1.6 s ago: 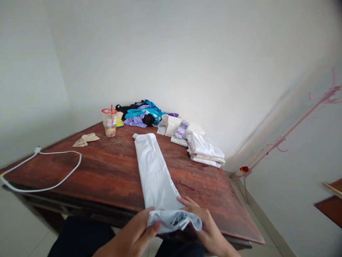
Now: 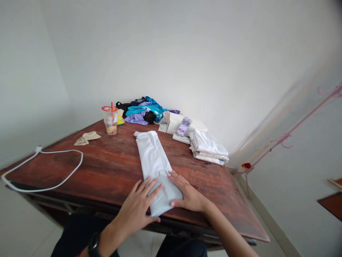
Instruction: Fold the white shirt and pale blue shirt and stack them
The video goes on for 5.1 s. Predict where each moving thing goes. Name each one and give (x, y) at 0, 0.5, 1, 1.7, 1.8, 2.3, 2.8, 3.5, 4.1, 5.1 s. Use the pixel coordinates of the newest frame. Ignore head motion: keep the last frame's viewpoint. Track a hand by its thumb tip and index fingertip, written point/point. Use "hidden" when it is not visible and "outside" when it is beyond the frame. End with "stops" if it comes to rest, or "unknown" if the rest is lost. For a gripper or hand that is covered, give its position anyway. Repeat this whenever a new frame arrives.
white collared shirt: (156, 171) (159, 186) (158, 186) (156, 179) (157, 179) (157, 180) (158, 202) (159, 176) (154, 167) (156, 178)
left hand: (158, 219)/(163, 185) (145, 213)/(160, 201) (149, 225)/(155, 207) (152, 196)/(146, 200) (147, 193)/(143, 187) (145, 212)/(157, 177) (145, 211)/(157, 198) (146, 185)/(145, 179) (166, 174)/(171, 162) (163, 199)/(163, 174)
right hand: (169, 206)/(166, 176) (181, 243)/(172, 197) (183, 207)/(177, 210) (170, 172)/(171, 181) (171, 171)/(171, 180) (168, 216)/(167, 175) (178, 234)/(171, 194) (172, 178)/(171, 186) (168, 172)/(171, 162) (158, 165)/(154, 158)

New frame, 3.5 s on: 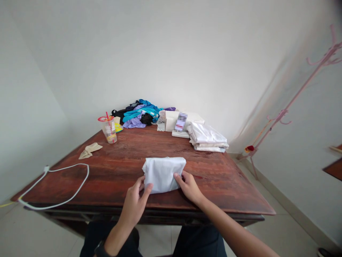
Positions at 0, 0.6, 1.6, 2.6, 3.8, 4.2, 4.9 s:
white collared shirt: (164, 174) (157, 167) (162, 177) (161, 152) (168, 154) (199, 124) (208, 129)
left hand: (152, 184)/(151, 179) (169, 171)/(172, 159) (171, 194)/(167, 172) (161, 145)/(158, 143) (157, 142)/(158, 143) stops
right hand: (175, 173)/(176, 181) (172, 169)/(173, 159) (160, 164)/(156, 158) (183, 148)/(172, 146) (176, 150)/(173, 149) (202, 126)/(201, 121) (202, 137)/(199, 142)

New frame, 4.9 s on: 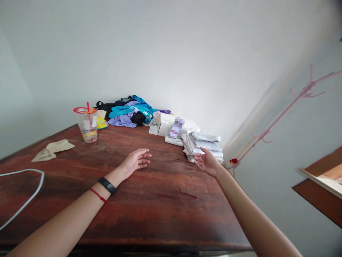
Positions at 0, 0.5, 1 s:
left hand: (146, 151)/(148, 151) (154, 163)/(155, 164) (157, 166)/(157, 167)
right hand: (200, 148)/(197, 153) (171, 163)/(170, 167) (173, 164)/(170, 168)

